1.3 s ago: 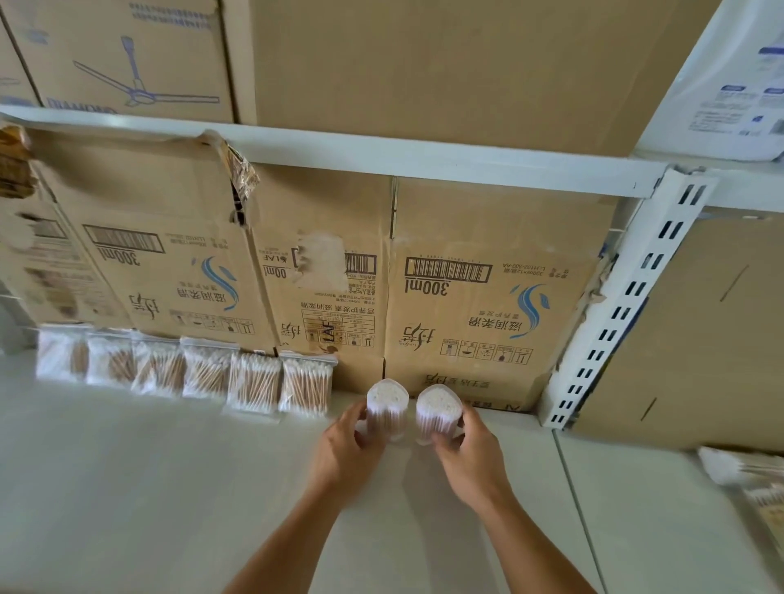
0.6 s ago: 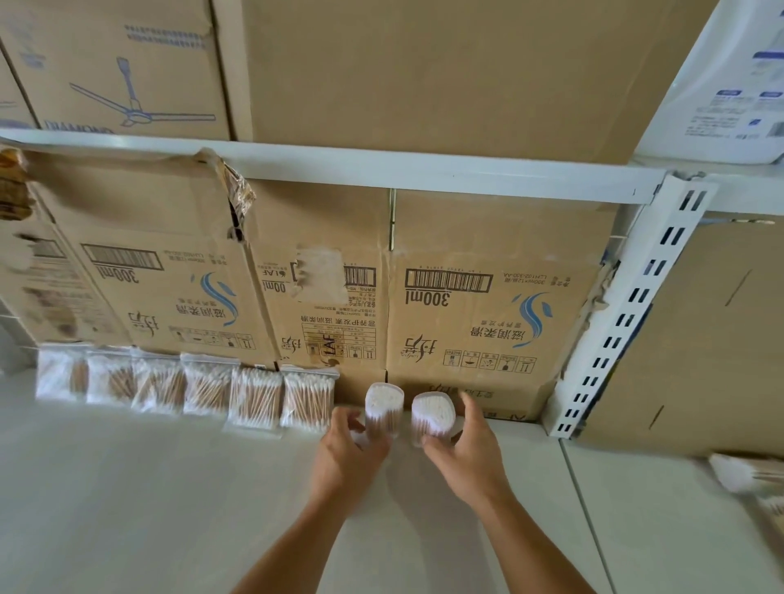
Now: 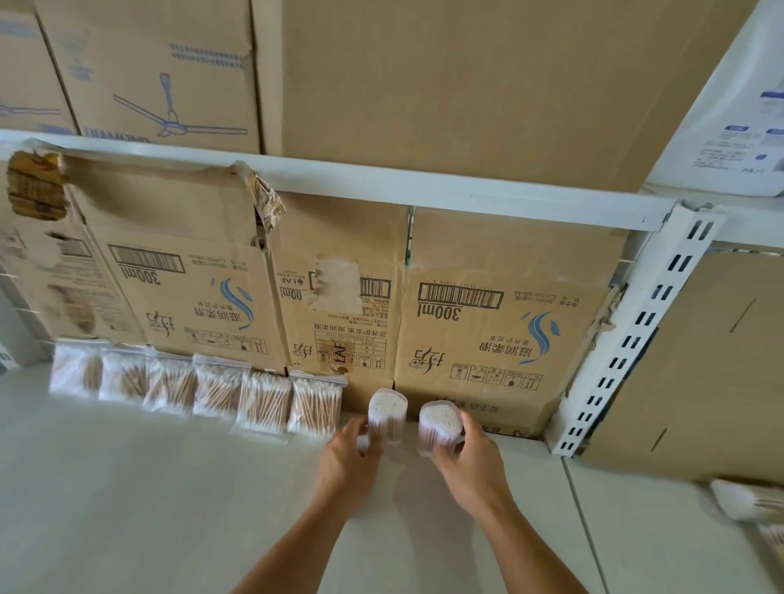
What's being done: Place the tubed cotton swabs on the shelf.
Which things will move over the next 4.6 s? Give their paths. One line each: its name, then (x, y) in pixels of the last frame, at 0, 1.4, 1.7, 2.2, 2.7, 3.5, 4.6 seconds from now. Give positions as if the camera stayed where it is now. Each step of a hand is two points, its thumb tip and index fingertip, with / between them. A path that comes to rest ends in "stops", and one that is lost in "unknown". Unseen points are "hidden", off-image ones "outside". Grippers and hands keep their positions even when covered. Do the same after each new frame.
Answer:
heart-shaped tub of cotton swabs: hidden outside outside outside outside outside (492, 477)
heart-shaped tub of cotton swabs: hidden outside outside outside outside (728, 529) (538, 492)
left hand: (380, 426)/(375, 419) (520, 496)/(507, 473) (720, 544)/(694, 519) outside outside/(719, 552) outside/(627, 539) (505, 491)/(487, 450)
right hand: (435, 436)/(449, 403) (665, 519)/(668, 497) outside outside outside (709, 496)/(699, 515) (511, 507)/(527, 467)

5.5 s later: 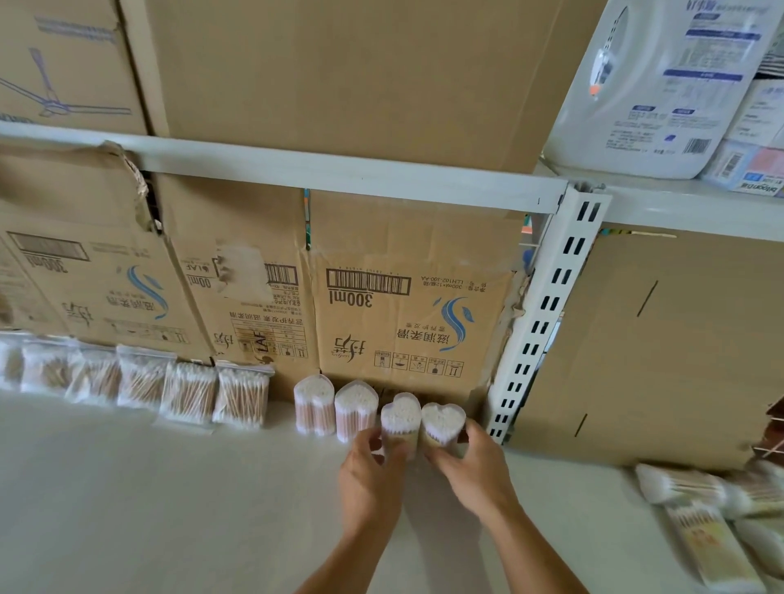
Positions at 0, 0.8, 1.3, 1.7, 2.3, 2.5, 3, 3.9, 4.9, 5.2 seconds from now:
heart-shaped tub of pink cotton swabs: (315, 404) (315, 404) (315, 404) (315, 404) (315, 404) (314, 392) (299, 395) (303, 404) stops
heart-shaped tub of pink cotton swabs: (356, 410) (356, 410) (356, 410) (356, 410) (356, 410) (357, 409) (345, 405) (338, 397) (342, 406) (342, 406)
heart-shaped tub of cotton swabs: (399, 425) (411, 415) (395, 416) (395, 409) (394, 414) (391, 415) (375, 410) (388, 406) (383, 410) (383, 410)
heart-shaped tub of cotton swabs: (442, 429) (458, 420) (435, 417) (437, 414) (447, 404) (447, 404) (447, 404) (426, 418) stops
heart-shaped tub of cotton swabs: (714, 546) (714, 546) (714, 546) (714, 546) (714, 546) (714, 546) (714, 546) (714, 546) (714, 546) (736, 555)
left hand: (403, 437)/(387, 432) (427, 420)/(408, 434) (398, 430)/(390, 438) (406, 426)/(386, 420) (360, 444)/(359, 428) (350, 426)/(342, 386) (338, 417)/(341, 382) (366, 434)/(392, 403) (656, 543)/(657, 489) (756, 592)/(718, 514)
right hand: (421, 439)/(440, 411) (442, 437)/(459, 418) (421, 432)/(444, 413) (428, 413)/(450, 390) (402, 410)/(395, 383) (390, 408)/(397, 400) (375, 409)/(378, 391) (414, 412)/(425, 388) outside outside

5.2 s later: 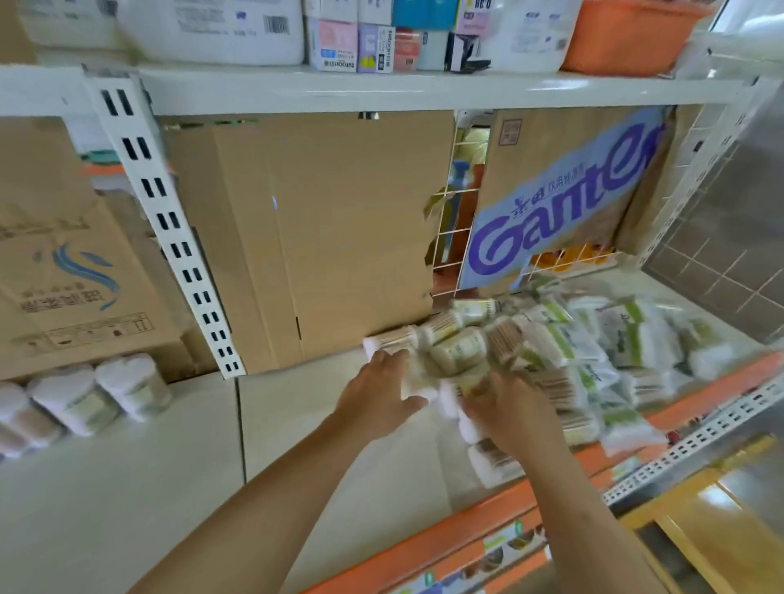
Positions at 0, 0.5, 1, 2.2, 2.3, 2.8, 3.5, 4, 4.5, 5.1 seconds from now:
heart-shaped tub of cotton swabs: (419, 376) (422, 378) (395, 400) (75, 508) (49, 522) outside outside (40, 461) (77, 458) (69, 449)
heart-shaped tub of cotton swabs: (475, 424) (451, 436) (447, 436) (162, 466) (125, 476) (78, 492) outside (191, 386) (188, 370) (187, 369)
left hand: (424, 396)/(407, 353) (422, 405)/(420, 347) (413, 431)/(385, 357) (84, 531)/(81, 477) (67, 536)/(49, 497) (4, 554)/outside outside (56, 490)/(20, 447) (90, 489)/(65, 456) (91, 475)/(65, 448)
right hand: (470, 396)/(481, 390) (435, 418)/(465, 398) (434, 419)/(457, 382) (171, 467)/(183, 420) (130, 473)/(148, 426) (32, 485)/(72, 443) outside (172, 398)/(190, 356) (162, 376)/(196, 335) (124, 428)/(128, 398)

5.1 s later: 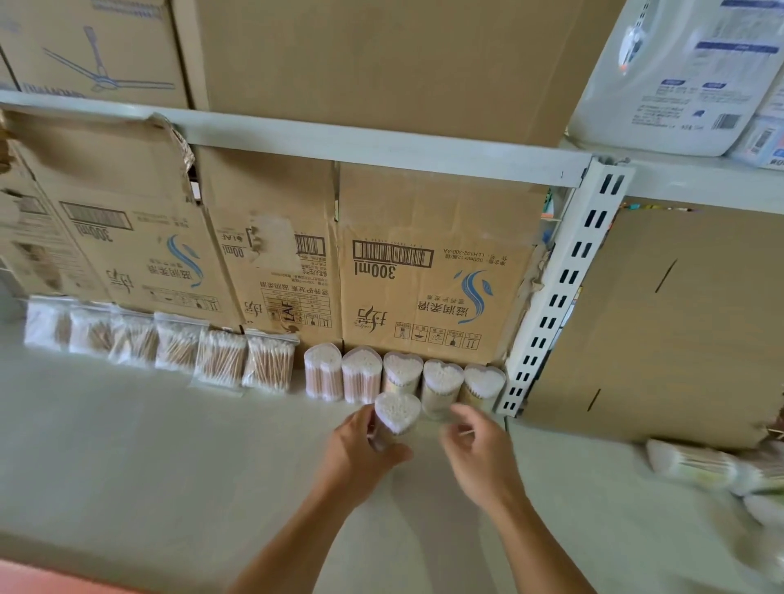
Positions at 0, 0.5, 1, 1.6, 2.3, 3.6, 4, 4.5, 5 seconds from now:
heart-shaped tub of cotton swabs: (396, 419) (324, 408) (321, 392) stops
heart-shaped tub of cotton swabs: outside outside outside outside outside (622, 526) (473, 483) (352, 450) (354, 419)
heart-shaped tub of cotton swabs: outside outside outside outside outside (639, 533) (537, 499) (434, 454) (406, 424)
left hand: (413, 450)/(391, 416) (334, 429)/(318, 399) (326, 415)/(308, 381) (559, 495)/(547, 434) outside/(752, 584) (645, 558)/(601, 511) (484, 501)/(467, 469) (380, 470)/(347, 428) (373, 434)/(340, 417)
right hand: (445, 425)/(447, 399) (333, 407)/(339, 393) (330, 409)/(336, 388) (685, 559)/(702, 524) outside (674, 518)/(640, 498) (540, 491)/(544, 460) (412, 460)/(449, 430) (384, 437)/(412, 405)

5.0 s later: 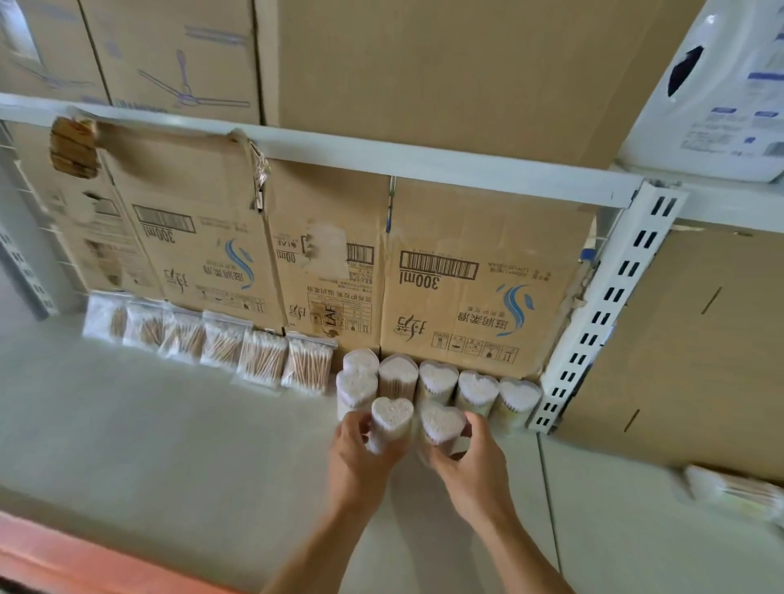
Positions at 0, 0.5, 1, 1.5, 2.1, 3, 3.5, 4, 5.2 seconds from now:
heart-shaped tub of cotton swabs: (391, 424) (396, 408) (390, 405) stops
heart-shaped tub of cotton swabs: (441, 432) (437, 411) stops
heart-shaped tub of cotton swabs: (733, 494) (733, 494) (733, 494) (733, 494) (742, 495) (685, 489) (527, 465) (448, 466) (475, 438)
heart-shaped tub of cotton swabs: outside outside outside outside outside (747, 533) (597, 487) (502, 469) (522, 442)
left hand: (409, 440)/(378, 421) (404, 417)/(382, 421) (402, 424)/(382, 445) (579, 480)/(564, 482) (752, 501)/(741, 465) (707, 523)/(691, 515) (562, 492)/(545, 480) (462, 501)/(438, 447) (492, 458)/(459, 444)
right hand: (422, 443)/(448, 414) (419, 420)/(446, 388) (479, 439)/(492, 414) (754, 551)/outside outside (732, 534)/outside (612, 480)/(615, 454) (487, 472)/(515, 430) (509, 449)/(535, 413)

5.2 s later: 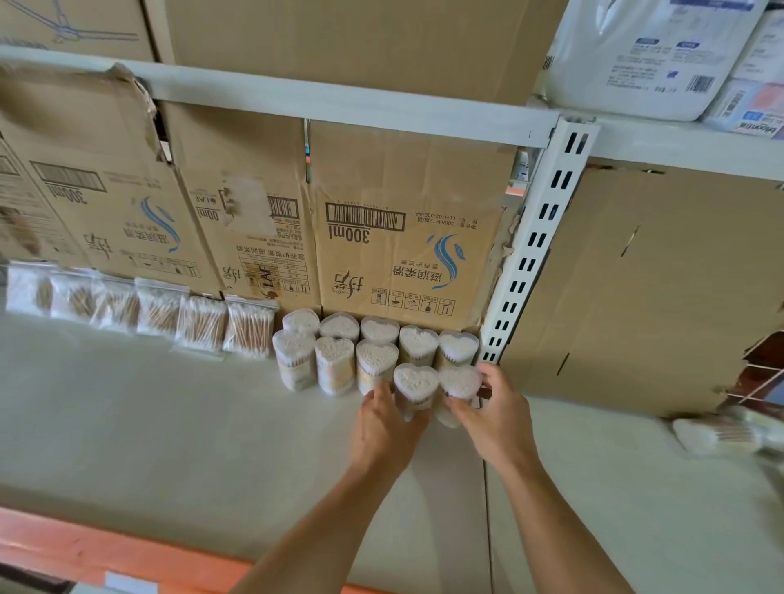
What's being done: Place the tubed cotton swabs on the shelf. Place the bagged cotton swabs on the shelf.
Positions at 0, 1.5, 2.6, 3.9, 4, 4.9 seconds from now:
heart-shaped tub of cotton swabs: hidden hidden outside (535, 456) (490, 449) (303, 424)
clear pack of wooden cotton swabs: outside outside outside (570, 472) (518, 456) (386, 409)
left hand: (427, 406)/(398, 396) (452, 436)/(445, 422) outside (573, 477)/(531, 456) (540, 485)/(490, 452) (259, 429)/(283, 408)
right hand: (444, 397)/(471, 363) (526, 436)/(558, 402) outside (576, 472)/(589, 440) (527, 472)/(533, 427) (355, 399)/(375, 396)

